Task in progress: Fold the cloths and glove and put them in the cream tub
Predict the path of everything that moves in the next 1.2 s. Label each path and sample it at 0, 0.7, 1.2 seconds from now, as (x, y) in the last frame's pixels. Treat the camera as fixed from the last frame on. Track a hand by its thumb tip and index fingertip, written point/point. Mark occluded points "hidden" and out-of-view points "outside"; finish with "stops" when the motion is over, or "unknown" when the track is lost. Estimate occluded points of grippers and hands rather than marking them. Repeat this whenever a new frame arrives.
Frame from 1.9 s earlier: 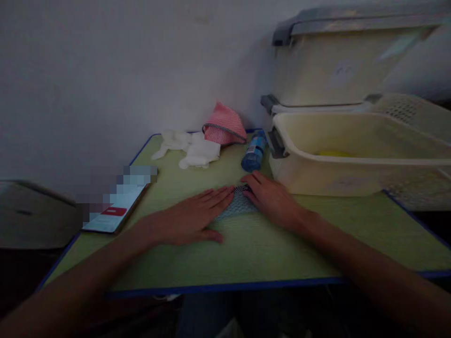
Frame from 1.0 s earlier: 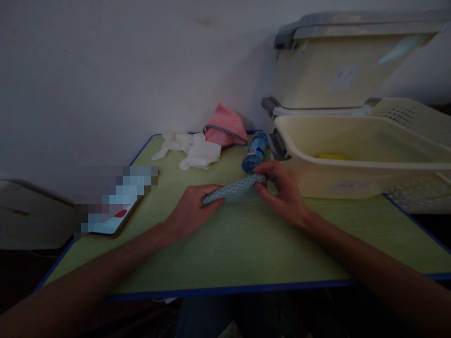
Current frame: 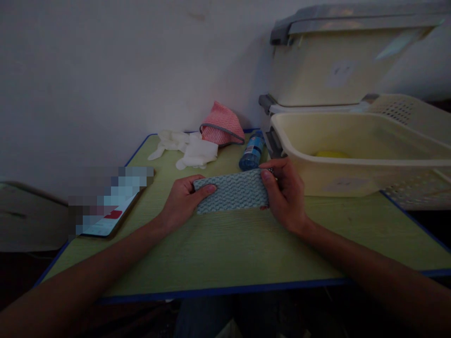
green patterned cloth: (233, 192) (226, 182) (224, 177)
right hand: (263, 169)/(261, 168) (240, 185)/(245, 176) (236, 188)/(243, 178)

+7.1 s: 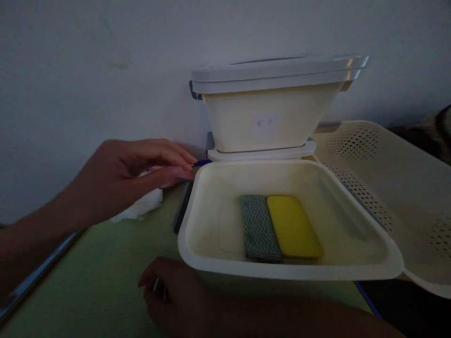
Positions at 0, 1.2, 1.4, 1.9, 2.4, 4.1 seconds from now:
white rubber glove: (141, 204) (153, 202) (154, 207) (106, 191) (119, 192) (120, 280)
left hand: (183, 171)/(191, 174) (149, 211)/(153, 208) (147, 214)/(150, 211) (110, 198)/(108, 195) (124, 199)/(120, 186) (126, 256)/(134, 261)
right hand: (152, 297)/(138, 289) (149, 293)/(141, 297) (148, 289)/(143, 291) (158, 267)/(146, 272) (157, 274)/(143, 281) (140, 279)/(135, 250)

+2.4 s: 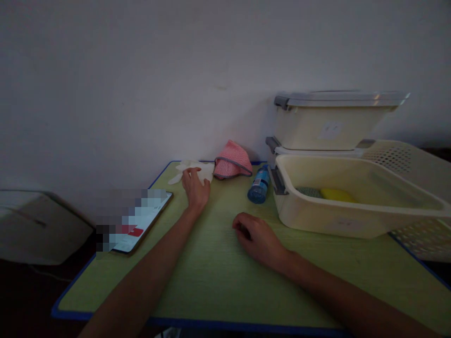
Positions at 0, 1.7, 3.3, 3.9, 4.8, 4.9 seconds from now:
white rubber glove: (203, 173) (229, 225) (221, 234) (224, 223) (231, 213) (230, 213)
left hand: (204, 180)/(202, 169) (235, 208)/(230, 218) (226, 198)/(229, 206) (217, 193)/(215, 194) (236, 249)/(244, 220) (235, 251)/(244, 222)
right hand: (242, 232)/(235, 234) (236, 231)/(231, 209) (238, 224)/(244, 209) (251, 216)/(257, 216) (259, 207)/(249, 205) (258, 206)/(249, 205)

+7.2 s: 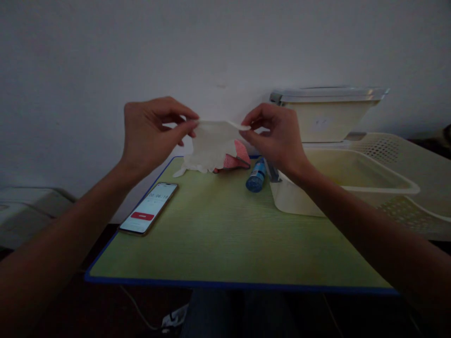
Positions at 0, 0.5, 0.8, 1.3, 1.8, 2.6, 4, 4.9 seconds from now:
white rubber glove: (214, 144) (224, 217) (224, 223) (223, 218) stops
left hand: (199, 118)/(196, 118) (215, 258)/(221, 267) (225, 259)/(227, 254) (257, 270)/(270, 244) (258, 268)/(273, 244) (258, 270)/(274, 244) (258, 271)/(271, 245) (257, 271)/(269, 246)
right hand: (242, 130)/(244, 128) (258, 252)/(250, 260) (256, 244)/(247, 248) (237, 190)/(233, 186) (240, 192)/(235, 197) (217, 177)/(213, 179) (216, 179)/(210, 183) (209, 179)/(208, 178)

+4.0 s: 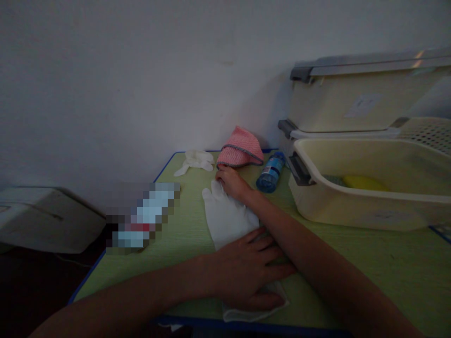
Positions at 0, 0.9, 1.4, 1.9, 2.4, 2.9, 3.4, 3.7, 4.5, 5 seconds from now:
white rubber glove: (234, 228) (233, 228) (233, 228) (233, 227) (230, 230) (238, 243) (237, 236) stops
left hand: (286, 308)/(300, 269) (285, 306)/(296, 268) (284, 305)/(297, 269) (285, 307)/(301, 267) (288, 309)/(301, 269) (237, 187)/(238, 190) (237, 193)/(239, 184) (237, 192)/(239, 183) (236, 192)/(240, 184) (239, 191)/(239, 177)
right hand: (223, 178)/(217, 183) (215, 178)/(214, 177) (216, 174)/(215, 179) (234, 182)/(230, 184) (247, 211)/(236, 209) (242, 225)/(240, 228) (229, 303)/(235, 301) stops

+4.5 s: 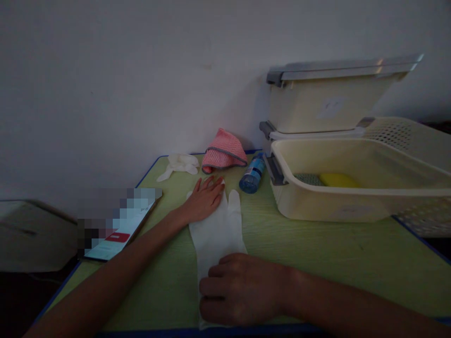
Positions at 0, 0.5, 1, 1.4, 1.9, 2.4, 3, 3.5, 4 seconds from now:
white rubber glove: (181, 164) (181, 164) (181, 164) (181, 164) (181, 164) (181, 164) (181, 165) (180, 158) (179, 146)
left hand: (220, 194)/(225, 185) (223, 193)/(224, 179) (222, 195)/(221, 174) (222, 196)/(221, 173) (223, 195)/(221, 172) (195, 172)/(195, 165) (194, 177)/(193, 170) unknown
right hand: (207, 312)/(212, 307) (207, 308)/(212, 306) (207, 310)/(213, 306) (208, 308)/(212, 306) (208, 309)/(213, 307) (209, 309)/(214, 307) (209, 309)/(213, 305) (210, 305)/(212, 302) (216, 250)/(211, 242)

